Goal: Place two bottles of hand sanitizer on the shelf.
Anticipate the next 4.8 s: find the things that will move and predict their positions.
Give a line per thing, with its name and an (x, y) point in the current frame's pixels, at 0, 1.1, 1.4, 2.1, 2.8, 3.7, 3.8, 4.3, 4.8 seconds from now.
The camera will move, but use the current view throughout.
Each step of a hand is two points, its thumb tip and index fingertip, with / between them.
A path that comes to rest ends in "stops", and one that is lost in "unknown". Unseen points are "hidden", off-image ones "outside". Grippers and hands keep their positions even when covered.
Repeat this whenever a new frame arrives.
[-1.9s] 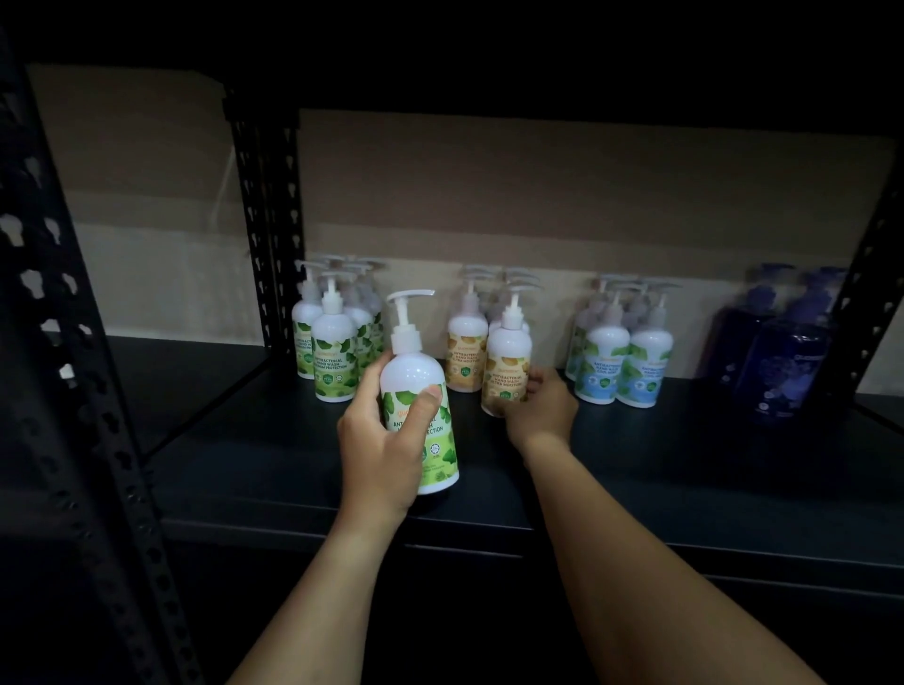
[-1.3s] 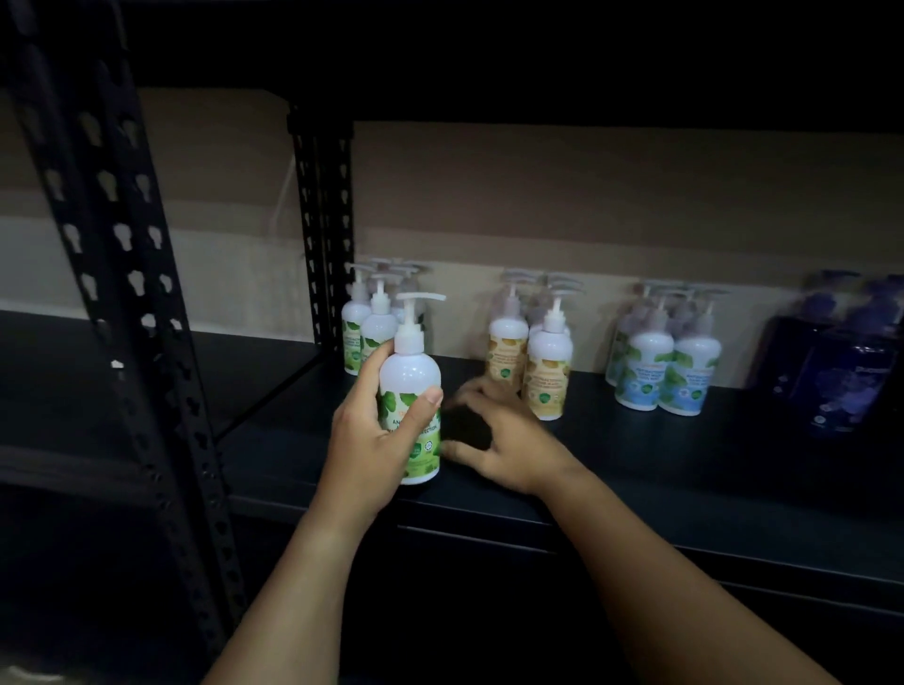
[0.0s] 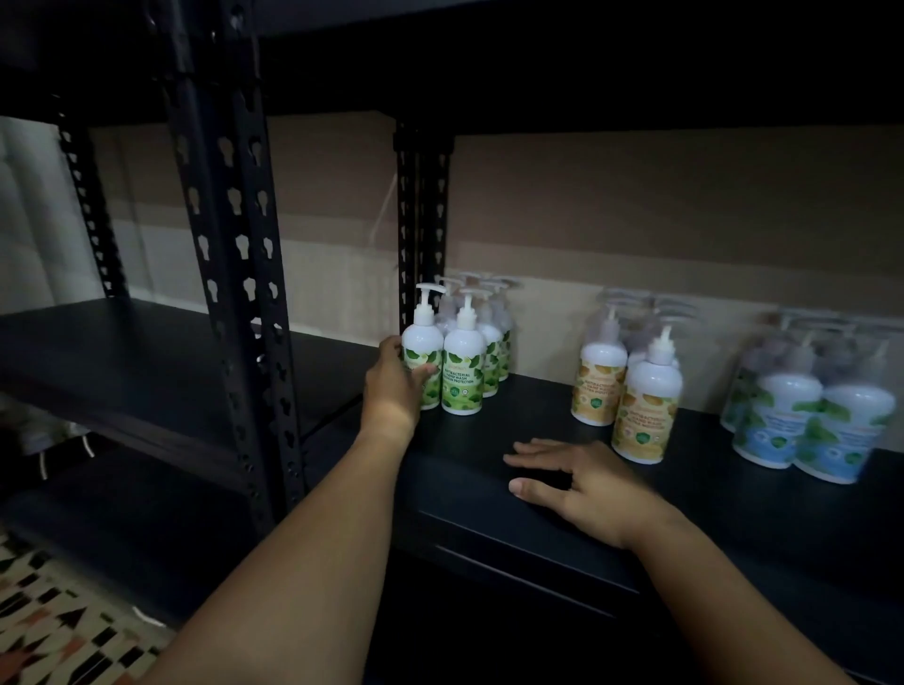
left hand: (428, 369)/(408, 346) (429, 374)/(401, 331) (424, 389)/(396, 326) (580, 630)/(571, 549) outside outside outside outside outside
right hand: (513, 487)/(501, 455) (512, 482)/(505, 448) (513, 481)/(521, 457) outside outside outside outside outside outside

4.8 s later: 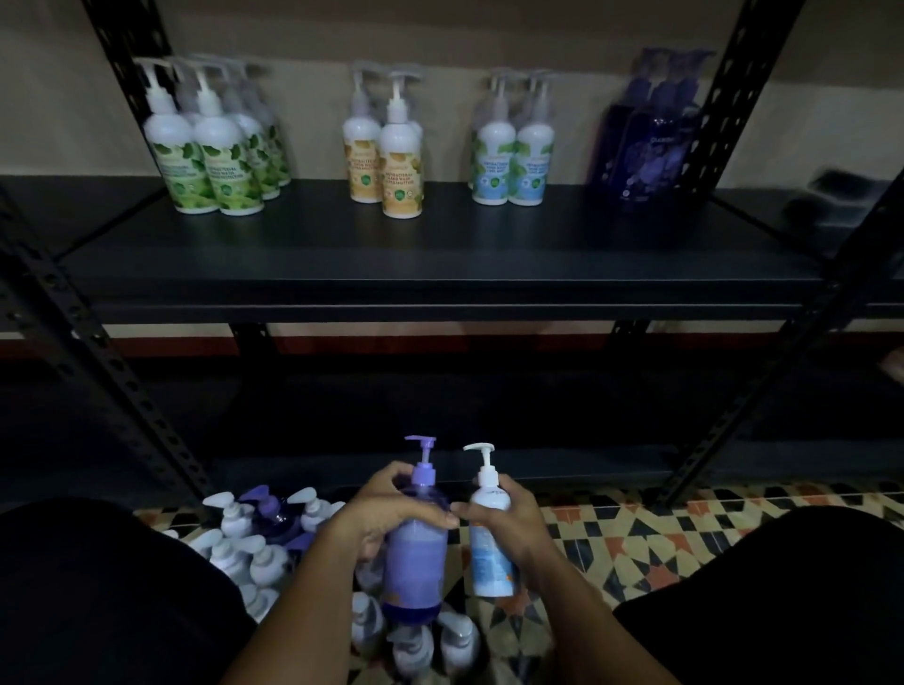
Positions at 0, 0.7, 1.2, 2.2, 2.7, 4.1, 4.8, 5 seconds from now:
purple pump bottle: (415, 551) (421, 521) (415, 516) (421, 511) (419, 502) (430, 164) (416, 153) (418, 149)
white pump bottle with blue label: (492, 540) (483, 517) (491, 515) (488, 508) (487, 502) (526, 204) (505, 172) (503, 169)
left hand: (455, 535)/(434, 488) (428, 460)/(435, 470) (441, 474)/(427, 464) (441, 474)/(427, 459) (442, 466)/(428, 451) (452, 141)/(426, 132) (427, 134)/(402, 129) (425, 131)/(403, 131)
right hand: (453, 511)/(473, 500) (474, 473)/(474, 470) (450, 491)/(480, 460) (454, 494)/(483, 451) (469, 482)/(494, 449) (498, 199)/(542, 164) (477, 199)/(512, 176) (476, 196)/(511, 180)

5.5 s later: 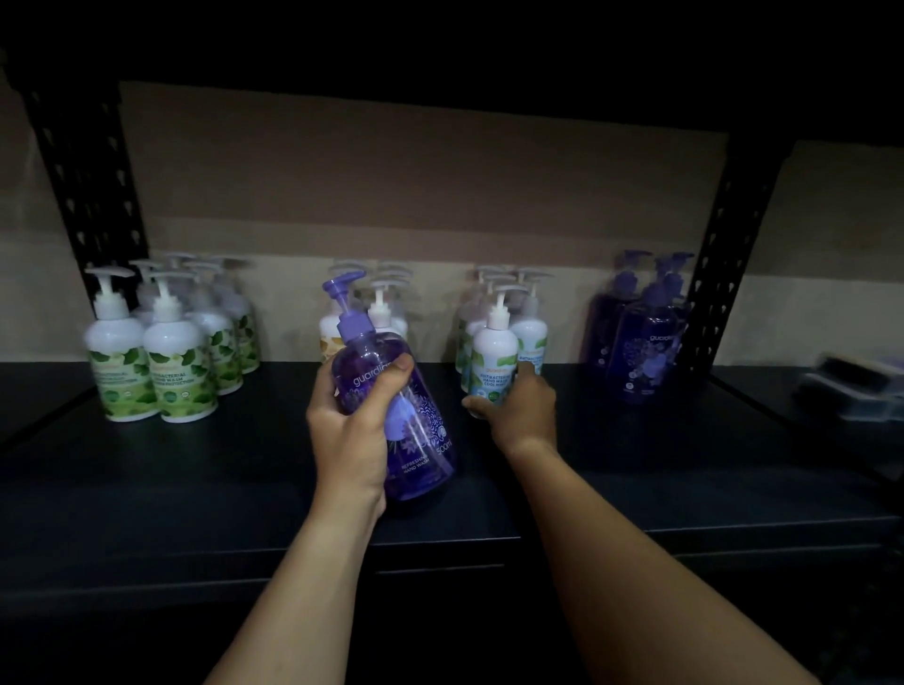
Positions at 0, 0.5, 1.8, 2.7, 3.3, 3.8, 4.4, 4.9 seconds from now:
purple pump bottle: (394, 412) (397, 415) (549, 431) (705, 393) (701, 350) (692, 339) (690, 348) (690, 348)
left hand: (404, 363)/(380, 351) (408, 367)/(382, 351) (606, 417)/(559, 347) (755, 387)/(690, 325) (746, 362)/(681, 313) (731, 353)/(674, 304) (728, 359)/(685, 302) (719, 478)/(724, 450)
right hand: (465, 403)/(505, 381) (464, 400)/(506, 381) (583, 451)/(614, 429) (730, 440)/(730, 420) (743, 440)/(741, 422) (743, 438)/(743, 421) (745, 440)/(739, 429) (758, 495)/(737, 487)

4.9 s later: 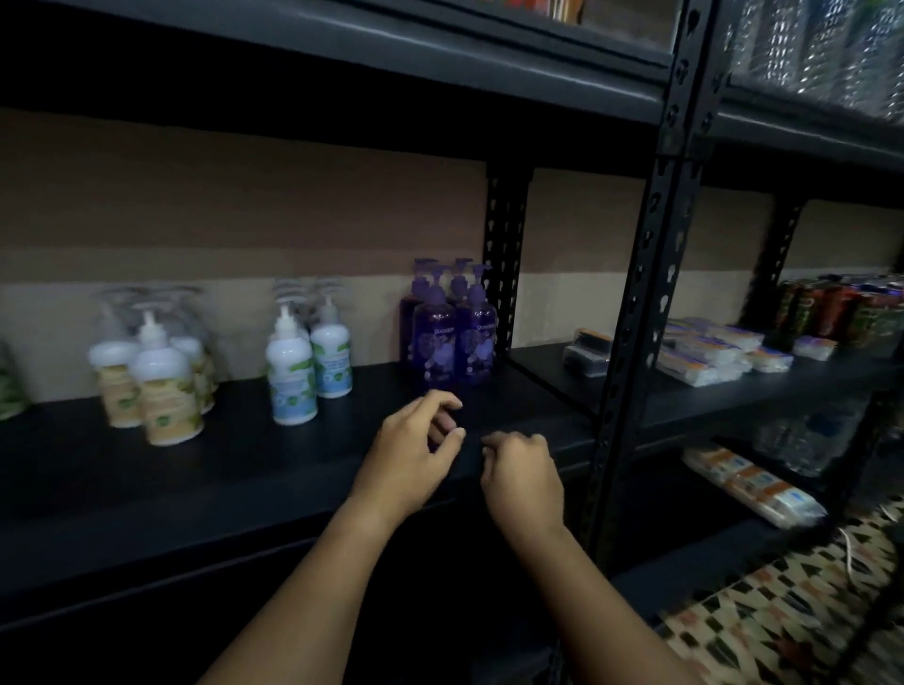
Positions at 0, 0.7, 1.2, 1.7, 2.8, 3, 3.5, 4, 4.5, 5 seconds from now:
left hand: (460, 435)/(461, 412) outside outside outside outside outside outside outside outside outside
right hand: (491, 442)/(485, 439) outside unknown

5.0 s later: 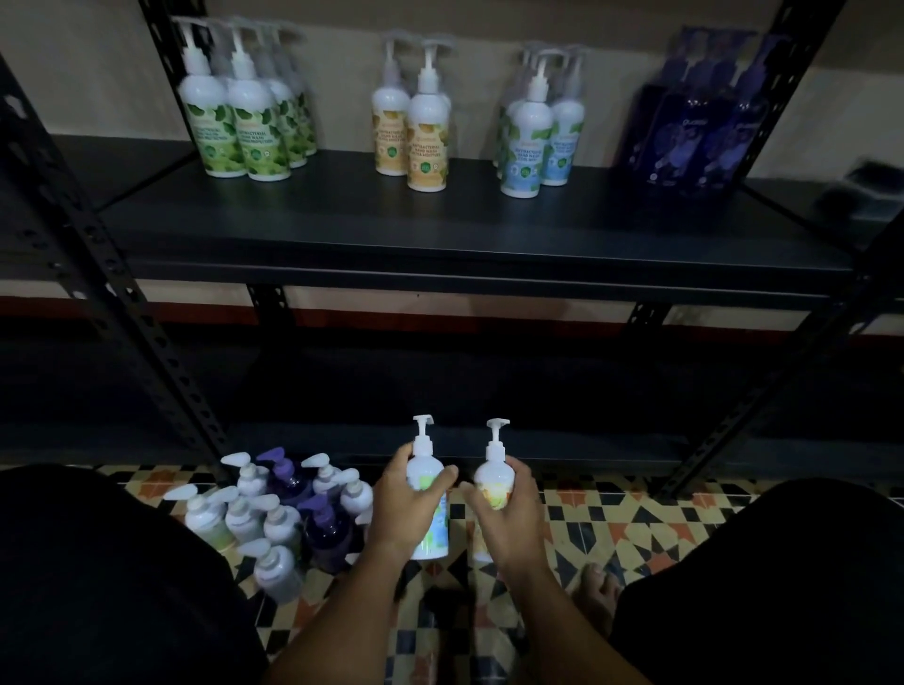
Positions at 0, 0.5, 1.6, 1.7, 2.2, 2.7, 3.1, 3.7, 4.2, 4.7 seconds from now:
white pump bottle with blue label: (427, 506) (431, 495) (390, 320) (366, 269) (298, 140) (302, 132) (315, 132) (311, 131) (319, 132) (415, 145)
white pump bottle with orange label: (493, 508) (494, 501) (464, 345) (450, 303) (394, 170) (378, 149) (382, 136) stops
left hand: (453, 467)/(430, 449) (450, 463)/(433, 439) (425, 295)/(395, 251) (404, 243)/(371, 200) (334, 105)/(303, 71) (326, 90)/(296, 63) (333, 91)/(300, 74) (330, 88)/(295, 72) (339, 89)/(303, 68) (449, 114)/(414, 75)
right hand: (466, 484)/(492, 459) (476, 482)/(505, 461) (426, 346)/(470, 290) (411, 295)/(461, 242) (362, 155)/(408, 110) (347, 147)/(393, 96) (358, 137)/(398, 91) (356, 139)/(398, 89) (382, 151)/(419, 74) (488, 206)/(511, 165)

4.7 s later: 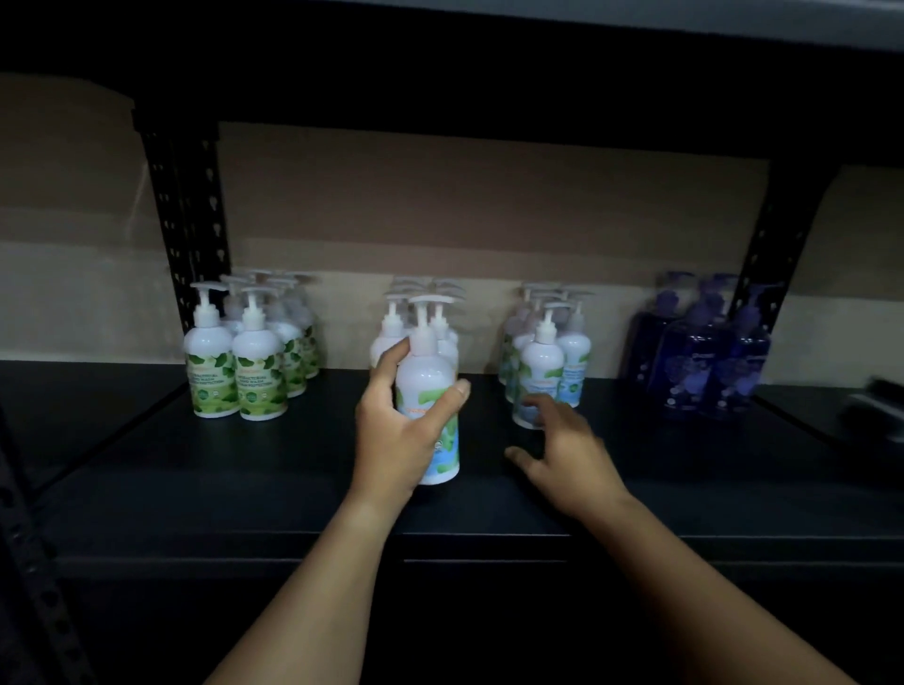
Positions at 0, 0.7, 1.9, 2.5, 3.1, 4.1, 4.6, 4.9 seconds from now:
white pump bottle with blue label: (428, 414) (553, 435) (572, 383) (574, 383) (574, 383) (574, 383) hidden hidden
left hand: (466, 385)/(428, 345) (611, 429)/(574, 374) (622, 387)/(568, 342) (623, 392)/(561, 331) (551, 532)/(540, 491) outside unknown
right hand: (505, 451)/(525, 404) (602, 461)/(607, 434) (605, 459)/(613, 432) (604, 460)/(616, 437) (574, 537)/(557, 531) outside outside outside

